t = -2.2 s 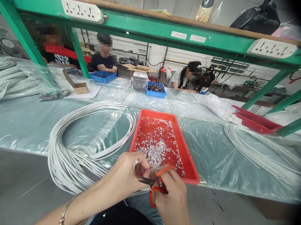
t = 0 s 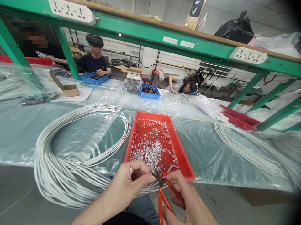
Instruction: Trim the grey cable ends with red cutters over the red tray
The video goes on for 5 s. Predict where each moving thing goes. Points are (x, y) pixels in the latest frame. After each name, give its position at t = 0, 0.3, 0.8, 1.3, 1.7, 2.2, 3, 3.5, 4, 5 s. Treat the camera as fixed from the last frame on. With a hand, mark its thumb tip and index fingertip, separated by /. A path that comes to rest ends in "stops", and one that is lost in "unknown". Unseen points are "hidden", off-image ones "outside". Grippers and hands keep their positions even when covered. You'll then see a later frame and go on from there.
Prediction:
red-handled cutters: (162, 189) (163, 189) (163, 188) (183, 188) (163, 181) (162, 177) (168, 183) (167, 178) (167, 188) (161, 183)
coiled bundle of grey cables: (52, 170) (52, 169) (52, 168) (50, 171) (43, 177) (41, 175) (44, 175) (43, 175) (48, 167) (51, 164)
left hand: (156, 174)/(148, 181) (156, 174)/(148, 181) (156, 174)/(148, 180) (153, 176)/(152, 182) (152, 174)/(155, 177) (149, 168)/(150, 177) (142, 170)/(142, 176) (151, 173)/(149, 184) (149, 169)/(145, 176) (150, 166)/(148, 172)
right hand: (167, 208)/(162, 187) (168, 209)/(164, 187) (168, 208)/(164, 187) (166, 180)/(170, 177) (141, 185)/(153, 187) (145, 177)/(145, 175) (142, 177)/(146, 179) (145, 175)/(145, 179) (173, 210)/(166, 188) (159, 205)/(159, 182)

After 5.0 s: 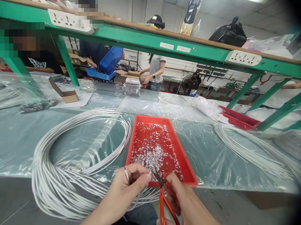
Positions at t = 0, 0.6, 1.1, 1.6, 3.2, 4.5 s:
red-handled cutters: (163, 191) (172, 188) (164, 192) (166, 175) (162, 198) (182, 170)
left hand: (151, 174)/(149, 180) (148, 173)/(146, 181) (150, 178)/(148, 187) (161, 181)/(158, 187) (152, 179)/(146, 190) (156, 178)/(156, 190)
right hand: (162, 215)/(161, 190) (171, 192)/(171, 180) (171, 201)/(170, 188) (151, 202)/(156, 173) (168, 221)/(167, 197) (164, 175)/(172, 171)

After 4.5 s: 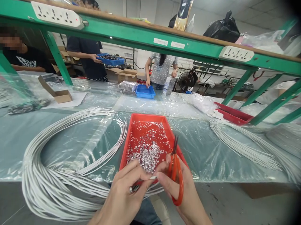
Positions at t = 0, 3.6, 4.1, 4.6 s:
red-handled cutters: (175, 167) hidden hidden (163, 192)
coiled bundle of grey cables: (40, 179) (32, 184) (34, 182) (35, 182)
left hand: (150, 176)/(149, 188) (141, 173)/(146, 172) (144, 176)/(146, 182) (147, 175)/(146, 178)

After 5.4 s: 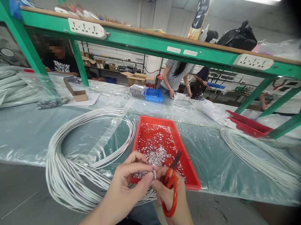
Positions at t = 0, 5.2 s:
coiled bundle of grey cables: (60, 174) (63, 161)
left hand: (152, 171)/(159, 173) (155, 184)/(161, 184)

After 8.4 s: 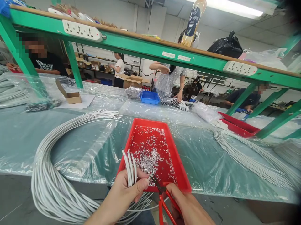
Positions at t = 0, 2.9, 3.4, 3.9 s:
red-handled cutters: (163, 197) hidden hidden (160, 190)
coiled bundle of grey cables: (46, 176) (34, 188) (45, 173) (47, 174)
left hand: (149, 177)/(145, 180) (139, 178)/(141, 174) (146, 184)/(146, 180) (145, 186)/(140, 200)

